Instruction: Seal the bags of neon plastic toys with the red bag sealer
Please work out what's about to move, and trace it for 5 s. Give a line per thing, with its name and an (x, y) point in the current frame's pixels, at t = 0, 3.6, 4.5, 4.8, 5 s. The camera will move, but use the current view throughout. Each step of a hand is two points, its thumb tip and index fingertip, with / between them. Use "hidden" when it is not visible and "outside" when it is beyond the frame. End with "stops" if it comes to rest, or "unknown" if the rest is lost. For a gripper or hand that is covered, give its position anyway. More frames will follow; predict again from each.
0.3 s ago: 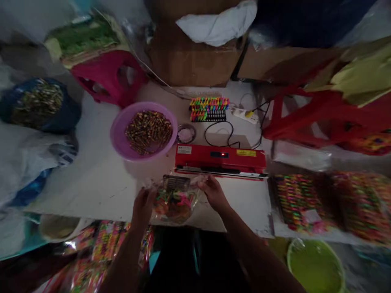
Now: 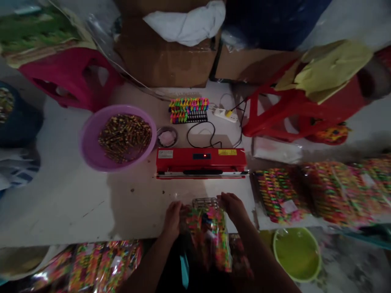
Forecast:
clear bag of neon toys: (206, 234) (205, 207) stops
right hand: (220, 191)/(225, 195) (211, 162)/(207, 164) (224, 165)/(227, 164) (224, 166)/(219, 163) (226, 167)/(220, 167)

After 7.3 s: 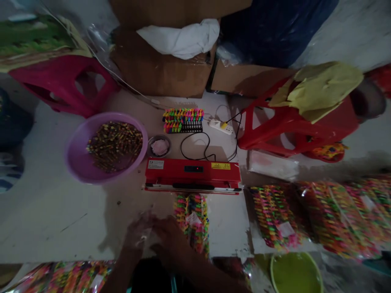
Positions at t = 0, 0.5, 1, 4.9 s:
clear bag of neon toys: (192, 221) (201, 227) (223, 235) hidden
clear plastic offcut strip: (145, 228) (133, 223) (121, 218) (121, 218)
right hand: (158, 243)/(153, 229) (175, 242)/(174, 235) unknown

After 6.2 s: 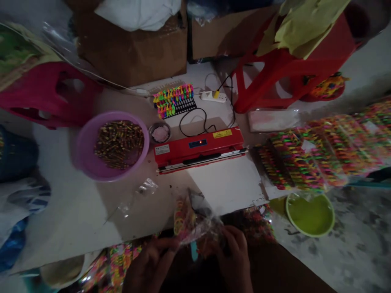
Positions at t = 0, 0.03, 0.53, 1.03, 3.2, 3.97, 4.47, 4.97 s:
clear bag of neon toys: (195, 224) (193, 224) (204, 219) (232, 232) (211, 192) (218, 192) (217, 192) (207, 192)
right hand: (215, 245)/(219, 232) (216, 241)/(217, 232) (250, 229)/(245, 226) (259, 197)/(258, 202) (224, 151)/(225, 150) (225, 154)/(225, 154) (226, 149)/(225, 149) (219, 145)/(216, 145)

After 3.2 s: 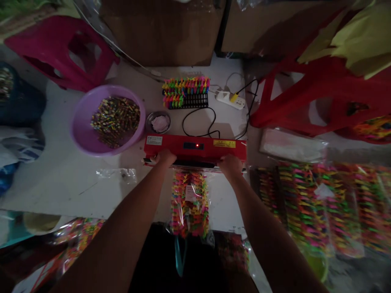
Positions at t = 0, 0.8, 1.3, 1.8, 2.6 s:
right hand: (220, 162)/(221, 161) (220, 166)/(219, 165) (223, 160)/(222, 160) (216, 153)/(213, 153) (217, 163)/(213, 156)

